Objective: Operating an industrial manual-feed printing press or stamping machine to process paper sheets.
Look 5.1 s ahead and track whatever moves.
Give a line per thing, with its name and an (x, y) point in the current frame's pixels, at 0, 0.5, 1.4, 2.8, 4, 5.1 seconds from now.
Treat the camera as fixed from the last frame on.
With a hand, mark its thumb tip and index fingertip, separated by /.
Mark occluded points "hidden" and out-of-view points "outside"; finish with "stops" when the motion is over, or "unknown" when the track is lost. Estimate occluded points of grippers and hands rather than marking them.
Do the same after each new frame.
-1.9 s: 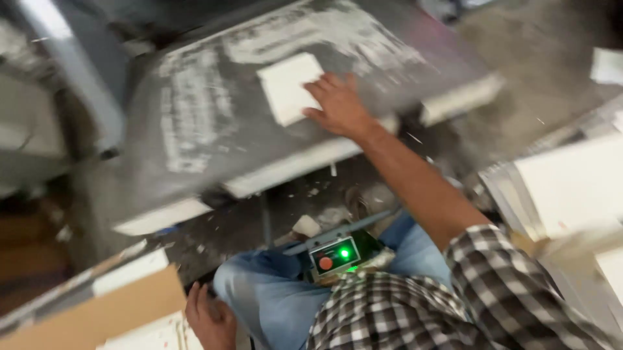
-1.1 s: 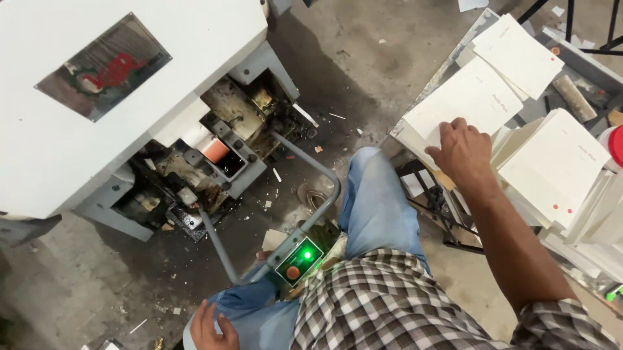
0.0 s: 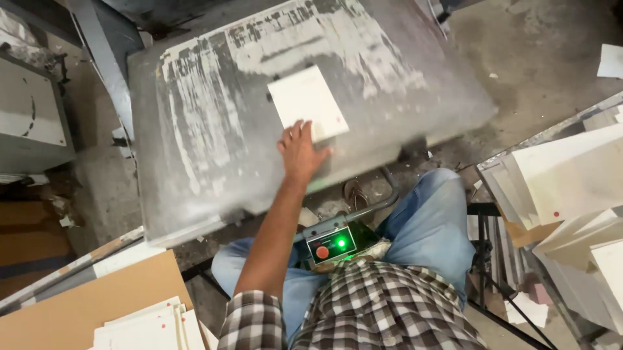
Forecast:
white printed paper sheet: (308, 104) (305, 124) outside hidden hidden (128, 340)
white printed paper sheet: (577, 126) (559, 87) (311, 130) (281, 23) hidden (310, 122)
white printed paper sheet: (572, 177) (572, 177) (572, 177) (572, 177) (588, 163) hidden
left hand: (327, 147)/(311, 117) (317, 148)/(321, 134) outside/(157, 344) (214, 272)/(206, 264) (235, 246)/(233, 235) (308, 143)/(314, 129)

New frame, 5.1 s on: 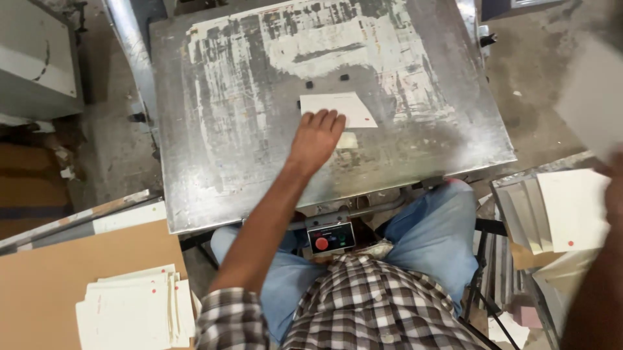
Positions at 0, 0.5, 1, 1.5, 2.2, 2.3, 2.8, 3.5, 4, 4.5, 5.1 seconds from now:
white printed paper sheet: (337, 111) (76, 189) (122, 320) (124, 319) hidden hidden hidden hidden (129, 309) stops
white printed paper sheet: hidden (342, 126) (331, 115) (330, 120) (341, 10) hidden hidden hidden (330, 76) (334, 110) (60, 236)
white printed paper sheet: (574, 209) (574, 209) (574, 209) (574, 209) (574, 209) (574, 209) (583, 191) (594, 196) outside (621, 117) (346, 125)
left hand: (328, 132)/(336, 118) (98, 236)/(100, 231) (159, 321)/(151, 310) (168, 312)/(147, 304) (220, 227)/(215, 214) (221, 227)/(216, 215) (241, 235)/(240, 222) (268, 217)/(271, 203) (344, 126)/(337, 99) (334, 143)/(341, 129) (93, 268)/(93, 261)

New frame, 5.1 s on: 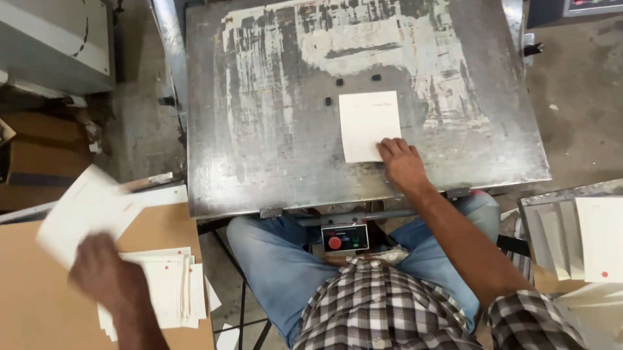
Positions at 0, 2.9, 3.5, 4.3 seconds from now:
white printed paper sheet: (90, 216) hidden (141, 285) (141, 285)
white printed paper sheet: (370, 125) hidden (361, 88) (251, 98)
white printed paper sheet: (603, 239) (622, 224) (512, 169) (398, 113)
right hand: (390, 163)/(380, 145) (551, 231)/(568, 221) (567, 275)/(568, 270) (422, 154)/(413, 136)

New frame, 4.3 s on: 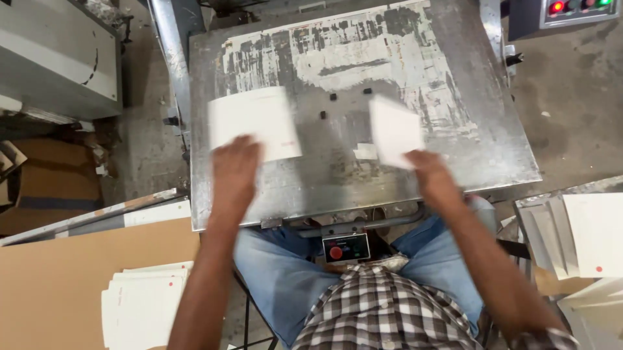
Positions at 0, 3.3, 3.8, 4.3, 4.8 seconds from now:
white printed paper sheet: (253, 124) hidden (138, 305) stops
white printed paper sheet: (396, 132) hidden (347, 109) (359, 118) (135, 171)
white printed paper sheet: (597, 235) outside (532, 199) (445, 168) (374, 143)
right hand: (421, 171)/(411, 154) (590, 258)/(610, 244) unknown

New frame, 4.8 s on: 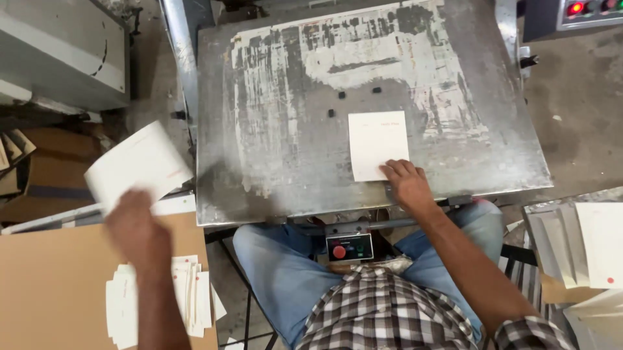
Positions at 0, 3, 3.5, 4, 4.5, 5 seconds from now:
white printed paper sheet: (137, 169) hidden (151, 299) (151, 299) (151, 299) hidden
white printed paper sheet: (379, 145) hidden (393, 99) (386, 124) (141, 178) (141, 305)
white printed paper sheet: (603, 244) outside (549, 194) (459, 166) (385, 143) (366, 129)
right hand: (394, 184)/(383, 166) (586, 248)/(606, 235) unknown

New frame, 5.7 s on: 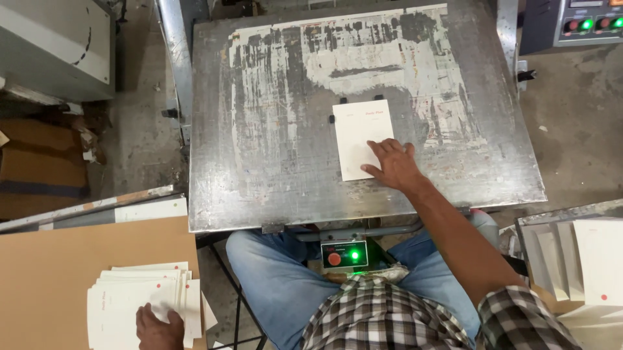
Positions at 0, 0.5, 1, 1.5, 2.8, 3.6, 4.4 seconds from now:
white printed paper sheet: (129, 313) (181, 294) (181, 294) (181, 294) (181, 294) hidden hidden
white printed paper sheet: (364, 139) (368, 68) hidden hidden (365, 126) (121, 307) (126, 314)
white printed paper sheet: (601, 262) (601, 262) (601, 262) (622, 244) hidden (362, 136) (362, 128)
left hand: (174, 311)/(150, 304) (215, 258)/(204, 241) (252, 236)/(251, 222) (255, 238)/(255, 227) (363, 153)/(372, 141) (150, 313)/(148, 302) (166, 317)/(155, 304)
right hand: (364, 170)/(371, 144) (382, 122)/(390, 98) (553, 243)/(593, 229) (577, 259)/(598, 245) (609, 199)/(606, 196) (384, 171)/(372, 157) (383, 161)/(371, 151)

